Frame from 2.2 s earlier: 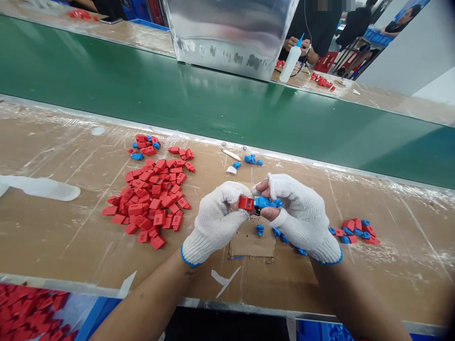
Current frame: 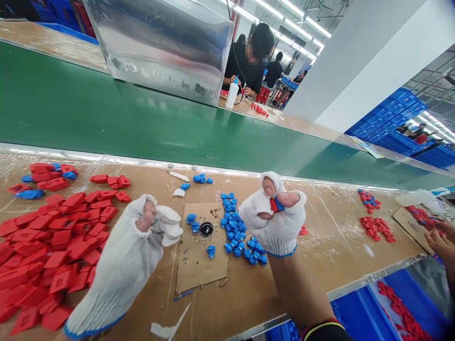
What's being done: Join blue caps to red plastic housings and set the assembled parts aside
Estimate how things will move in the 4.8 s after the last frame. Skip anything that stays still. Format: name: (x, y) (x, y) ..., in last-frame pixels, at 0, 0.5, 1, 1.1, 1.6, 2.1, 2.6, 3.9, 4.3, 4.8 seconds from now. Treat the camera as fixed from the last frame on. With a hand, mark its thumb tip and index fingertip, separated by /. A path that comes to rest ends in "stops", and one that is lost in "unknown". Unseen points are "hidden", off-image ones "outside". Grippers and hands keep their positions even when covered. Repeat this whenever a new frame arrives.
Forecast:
blue plastic cap: (280, 204) (273, 196) hidden hidden hidden hidden hidden hidden hidden hidden
blue plastic cap: hidden hidden hidden hidden hidden (259, 209) (258, 216) (254, 212) (222, 215) (204, 228)
left hand: (168, 211)/(152, 212) (165, 215)/(146, 215) (123, 217)/(127, 208) (121, 217)/(124, 209) (131, 215)/(129, 200) (123, 190)/(122, 179) (129, 225)/(131, 221) (152, 221)/(163, 222) (167, 194)/(174, 189) (171, 199)/(171, 196)
right hand: (279, 190)/(273, 198) (271, 181)/(265, 190) (269, 216)/(272, 218) (278, 216)/(277, 218) (250, 219)/(242, 215) (257, 214)/(251, 206) (259, 218)/(253, 212) (256, 216)/(252, 215) (233, 220)/(225, 227) (216, 227)/(205, 227)

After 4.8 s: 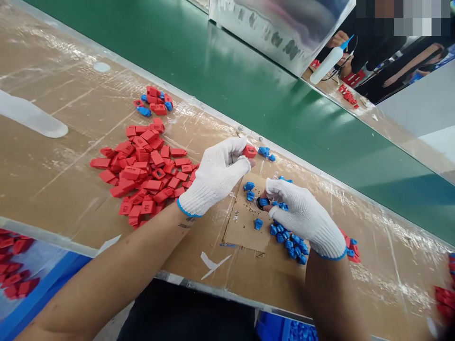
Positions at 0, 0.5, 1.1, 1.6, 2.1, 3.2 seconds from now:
red plastic housing: (249, 152) (249, 151) (257, 163) (277, 194) (277, 197) (278, 198)
blue plastic cap: (264, 202) (271, 203) (301, 195) (323, 195) (319, 196) (302, 199)
left hand: (252, 160)/(253, 157) (249, 156)/(251, 157) (260, 170)/(259, 167) (279, 202)/(279, 198) (276, 204)/(278, 203) (280, 205)/(278, 206)
right hand: (276, 207)/(266, 202) (279, 204)/(275, 199) (301, 201)/(322, 193) (321, 200)/(348, 191) (317, 199)/(345, 194) (298, 203)/(328, 206)

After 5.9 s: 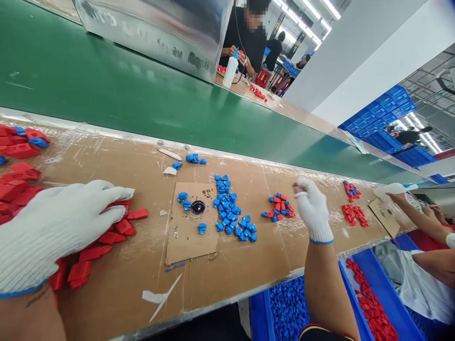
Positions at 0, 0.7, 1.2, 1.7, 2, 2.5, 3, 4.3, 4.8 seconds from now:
red plastic housing: hidden hidden (141, 168) (156, 168) (146, 147) (186, 131) (186, 120) (200, 197) (200, 196)
blue plastic cap: hidden (247, 185) (225, 194) (194, 206) (203, 201) (224, 180) (254, 166) (218, 190) (214, 193)
right hand: (296, 190)/(292, 188) (245, 189)/(240, 184) (213, 201)/(197, 209) (207, 203)/(194, 202) (214, 200)/(206, 196) (237, 188)/(228, 183) (255, 171)/(265, 161) (219, 197)/(237, 192) (217, 195)/(221, 199)

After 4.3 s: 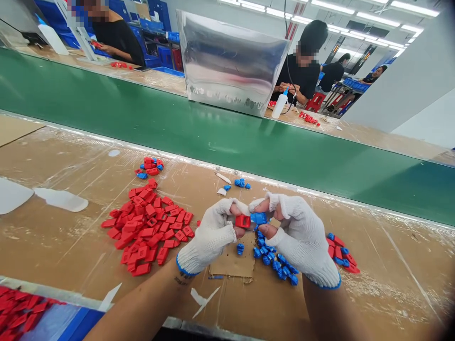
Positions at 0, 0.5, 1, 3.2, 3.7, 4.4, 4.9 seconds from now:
blue plastic cap: hidden hidden hidden hidden hidden (259, 215) (238, 227)
left hand: (249, 231)/(237, 219) (246, 228)/(241, 223) (245, 228)/(237, 232) unknown
right hand: (258, 225)/(275, 224) (257, 223)/(260, 228) (256, 227)/(268, 236) (357, 244)/(353, 237) (287, 246)/(281, 244) (260, 220)/(256, 225) (247, 227)/(236, 227)

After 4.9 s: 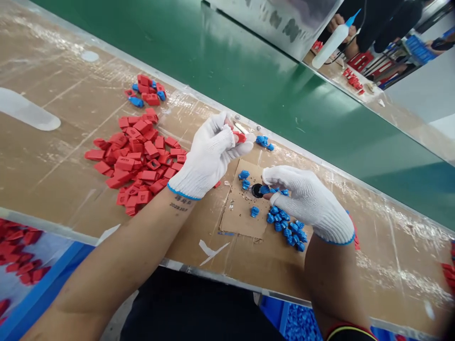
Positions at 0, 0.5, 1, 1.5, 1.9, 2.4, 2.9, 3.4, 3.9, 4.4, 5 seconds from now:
red plastic housing: (238, 136) (235, 126) (236, 127) (269, 158) (275, 172) (270, 173) (269, 173) (273, 172) (290, 178) (443, 196) (452, 196)
blue plastic cap: (264, 190) (257, 192) (267, 185) (318, 162) (320, 171) (296, 175) (287, 174) (286, 172) (300, 174) outside outside
left hand: (246, 125)/(227, 127) (237, 133)/(234, 123) (242, 133)/(236, 124) (267, 167)/(275, 155) (275, 180)/(273, 178) (274, 182)/(260, 172) (272, 181)/(257, 178) (273, 183)/(257, 180) (312, 177)/(274, 175) (299, 142)/(255, 152) (260, 129)/(244, 140)
right hand: (275, 193)/(263, 190) (270, 194)/(255, 185) (274, 189)/(273, 179) (317, 167)/(335, 166) (313, 177)/(338, 181) (289, 180)/(311, 185) (283, 180)/(299, 188) (279, 179)/(293, 196) (318, 181)/(273, 171) outside/(426, 198) outside/(428, 189)

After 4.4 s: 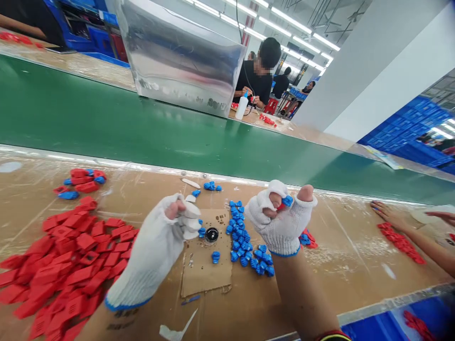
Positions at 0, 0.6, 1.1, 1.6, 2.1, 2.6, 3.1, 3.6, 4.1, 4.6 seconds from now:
red plastic housing: hidden hidden hidden hidden hidden (162, 195) (163, 212) (149, 201) (159, 197) (157, 196)
blue plastic cap: hidden hidden hidden hidden hidden hidden (234, 214) (211, 231) (208, 236) (214, 234)
left hand: (192, 206)/(182, 212) (180, 196)/(173, 205) unknown
right hand: (304, 181)/(281, 208) (299, 187)/(280, 202) (335, 232)/(339, 247) (305, 248)/(309, 241) (276, 256)/(274, 253) (254, 246)/(246, 246) (237, 221)/(234, 231) (222, 231)/(216, 239) (218, 233)/(212, 236) (218, 233)/(212, 228)

